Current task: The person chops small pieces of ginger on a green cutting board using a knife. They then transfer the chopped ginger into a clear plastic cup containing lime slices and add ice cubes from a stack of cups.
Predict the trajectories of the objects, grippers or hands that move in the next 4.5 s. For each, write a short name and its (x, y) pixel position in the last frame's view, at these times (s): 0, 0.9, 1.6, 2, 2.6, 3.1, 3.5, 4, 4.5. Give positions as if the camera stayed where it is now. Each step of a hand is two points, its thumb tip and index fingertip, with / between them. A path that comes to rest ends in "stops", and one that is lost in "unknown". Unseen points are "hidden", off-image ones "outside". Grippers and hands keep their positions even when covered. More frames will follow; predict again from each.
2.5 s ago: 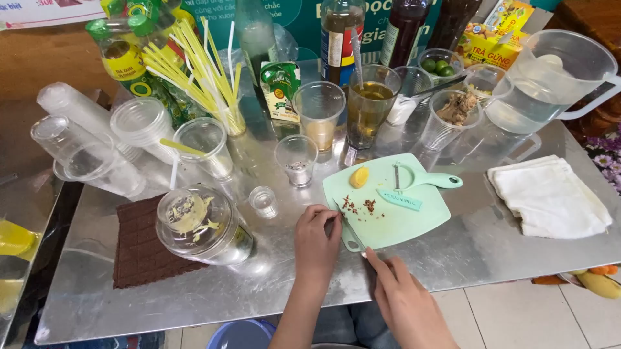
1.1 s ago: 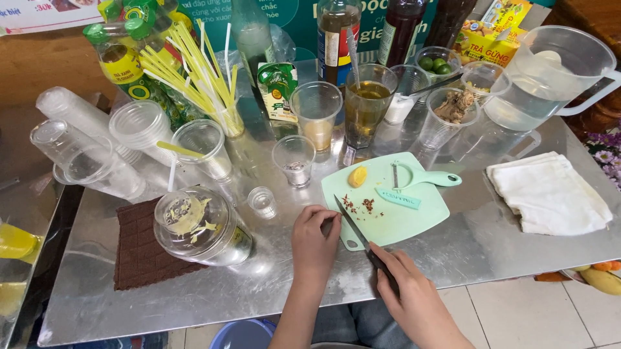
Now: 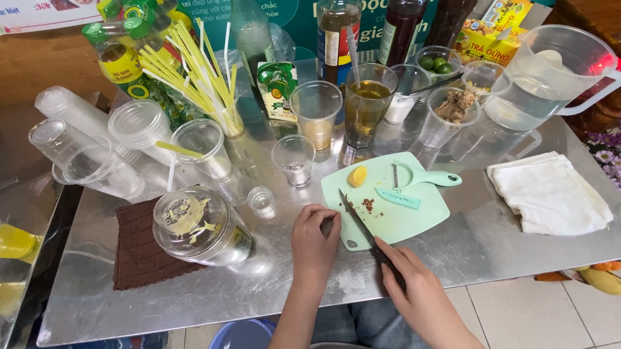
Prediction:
right hand: (385, 270)/(375, 238) (381, 271)/(373, 242) (392, 261)/(378, 239) (395, 260)/(378, 239) (391, 273)/(382, 243) (389, 271)/(380, 241) (388, 272)/(379, 243) (396, 272)/(388, 242) (393, 272)/(387, 241)

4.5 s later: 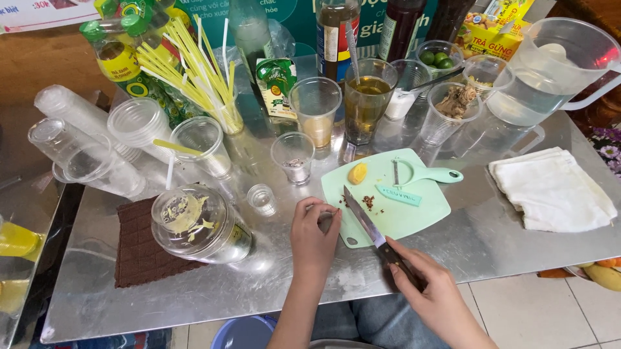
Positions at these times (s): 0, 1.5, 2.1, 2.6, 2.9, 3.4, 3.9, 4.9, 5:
knife with dark wooden handle: (381, 243) (384, 244) (382, 245) (385, 243) (385, 246) (378, 248) (385, 249) (394, 241) (394, 241)
left hand: (338, 212)/(337, 214) (340, 214)/(339, 210) (288, 201)/(300, 220) (347, 243)/(350, 238) (316, 252)/(287, 224) (320, 238)/(318, 226) (296, 235)/(292, 226) (338, 201)/(336, 202) (343, 201)/(339, 202)
right hand: (393, 270)/(387, 239) (395, 270)/(389, 239) (393, 272)/(387, 240) (396, 271)/(392, 238) (397, 273)/(392, 243) (395, 282)/(388, 249) (398, 285)/(394, 249) (405, 277)/(403, 244) (405, 277)/(403, 244)

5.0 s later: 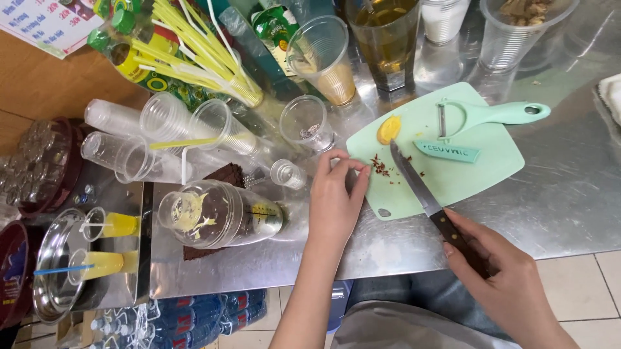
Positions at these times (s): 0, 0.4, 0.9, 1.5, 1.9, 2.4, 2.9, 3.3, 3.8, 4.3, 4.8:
knife with dark wooden handle: (435, 212) (435, 211) (434, 211) (434, 211) (433, 212) (416, 215) (411, 207) (414, 206) (411, 206) (406, 208) (401, 208)
left hand: (366, 170)/(364, 171) (374, 169)/(374, 162) (378, 166)/(380, 159) (378, 162)/(381, 159) (358, 162)/(374, 162) (367, 181)/(366, 176) stops
right hand: (449, 256)/(448, 215) (449, 254)/(446, 214) (449, 253)/(446, 213) (449, 253)/(446, 214) (448, 255)/(444, 215) (437, 256)/(423, 212) (426, 245)/(415, 203) (427, 244)/(419, 202) (431, 246)/(413, 207) (422, 248)/(409, 207) (416, 249)/(403, 207)

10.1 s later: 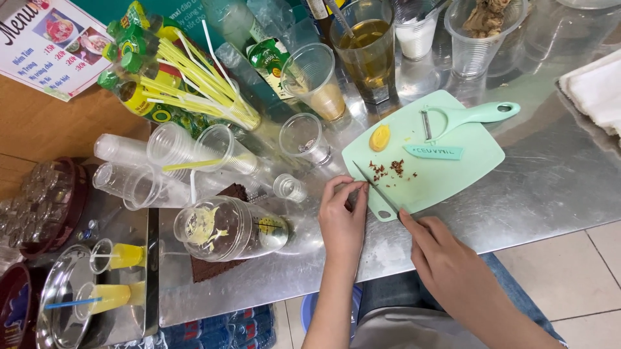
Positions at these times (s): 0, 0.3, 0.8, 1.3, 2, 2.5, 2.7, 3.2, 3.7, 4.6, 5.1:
knife with dark wooden handle: (399, 213) (403, 213) (402, 218) (402, 220) (398, 215) (400, 213) (399, 216) (399, 216) (399, 216) (421, 217) (425, 216)
right hand: (415, 250)/(402, 214) (419, 249)/(407, 212) (419, 254)/(406, 215) (419, 259)/(406, 217) (420, 255)/(401, 216) (416, 251)/(404, 212) (415, 253)/(403, 214) (416, 251)/(403, 215) (415, 252)/(403, 215) (446, 253)/(428, 217) (451, 250)/(430, 219)

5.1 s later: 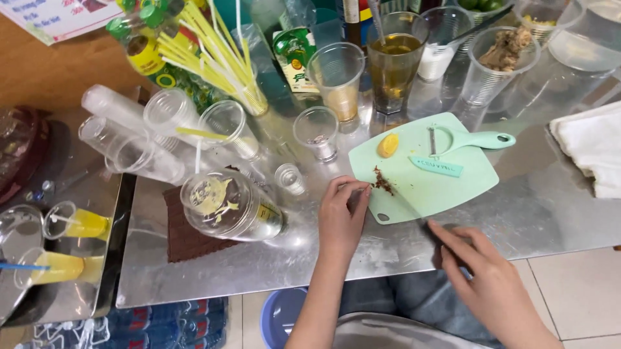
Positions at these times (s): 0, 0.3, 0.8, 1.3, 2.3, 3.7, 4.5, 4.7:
knife with dark wooden handle: (426, 222) (425, 219) (434, 223) (445, 225) (452, 226) (460, 198) (452, 207) (452, 207)
left hand: (367, 190)/(368, 187) (365, 191)/(368, 187) (393, 211)/(400, 186) (389, 210)/(392, 183) (382, 202)/(380, 177) (375, 184)/(377, 179) (382, 180)/(379, 188) (376, 185)/(374, 189)
right hand: (446, 257)/(431, 224) (448, 253)/(432, 221) (462, 244)/(449, 219) (475, 257)/(452, 232) (484, 257)/(464, 236) (478, 226)/(473, 201) (295, 228)/(307, 153) (190, 276)/(200, 164)

